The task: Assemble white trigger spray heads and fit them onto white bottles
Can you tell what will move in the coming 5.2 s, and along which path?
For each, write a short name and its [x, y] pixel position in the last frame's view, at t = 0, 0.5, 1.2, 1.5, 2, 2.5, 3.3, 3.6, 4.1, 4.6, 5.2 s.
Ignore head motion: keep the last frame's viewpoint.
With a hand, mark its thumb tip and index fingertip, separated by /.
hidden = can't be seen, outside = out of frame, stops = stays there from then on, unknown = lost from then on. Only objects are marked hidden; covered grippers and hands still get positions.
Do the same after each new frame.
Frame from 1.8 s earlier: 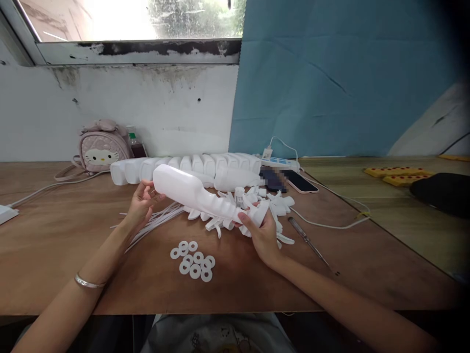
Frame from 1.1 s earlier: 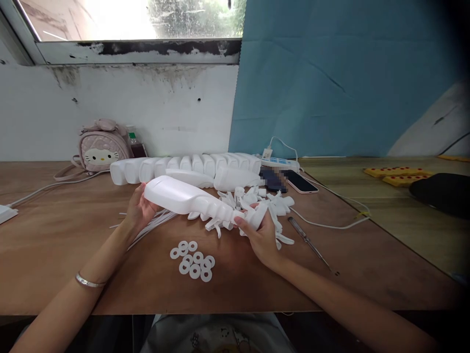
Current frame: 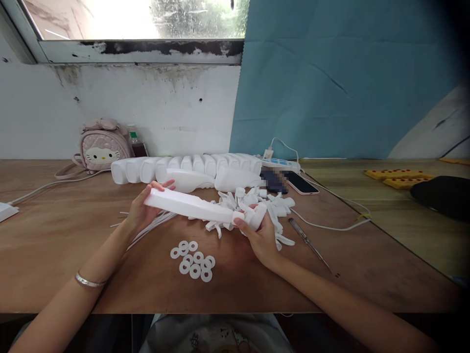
white spray bottle with trigger head: [194, 206] [193, 201] [190, 203] [187, 201] [187, 202] [182, 191] [219, 289] [198, 289] [66, 180] [81, 187] [84, 169]
left hand: [154, 186]/[161, 191] [161, 200]/[167, 185] [161, 192]/[166, 185] [157, 187]/[162, 181] [157, 186]/[163, 180] [153, 194]/[151, 174] [211, 274]/[236, 245] [247, 263]/[244, 256] [67, 142]/[58, 137] [89, 159]/[66, 151] [5, 117]/[20, 130]
right hand: [237, 219]/[248, 210] [239, 213]/[247, 209] [254, 209]/[245, 201] [251, 218]/[245, 201] [243, 225]/[242, 211] [244, 212]/[241, 224] [269, 216]/[260, 229] [272, 216]/[257, 209] [252, 227]/[243, 217] [244, 230]/[239, 221] [232, 236]/[231, 225]

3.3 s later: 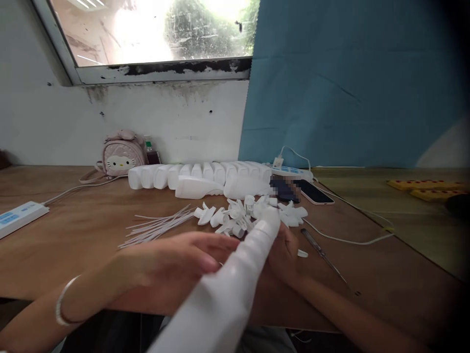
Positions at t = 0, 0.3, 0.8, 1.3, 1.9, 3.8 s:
white spray bottle with trigger head: [229, 292] [209, 289] [94, 184] [104, 190] [111, 175] [233, 216]
left hand: [223, 270]/[245, 249] [256, 268]/[253, 261] [97, 151]/[91, 147] [112, 166]/[95, 159] [59, 133]/[67, 143] [211, 146]/[222, 156]
right hand: [279, 224]/[270, 237] [281, 224]/[267, 217] [262, 234]/[253, 224] [253, 237]/[248, 228] [241, 242]/[241, 232] [251, 241]/[259, 228]

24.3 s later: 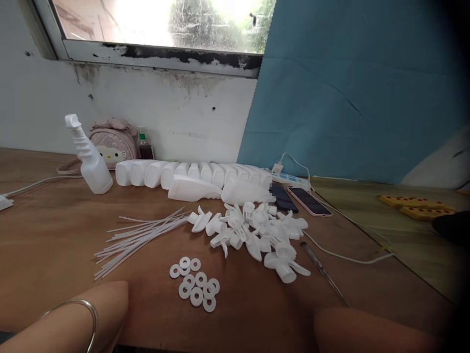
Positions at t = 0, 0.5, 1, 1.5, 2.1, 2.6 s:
white trigger spray head: [283, 268] [283, 268] [283, 268] [283, 268] [266, 270] [248, 292]

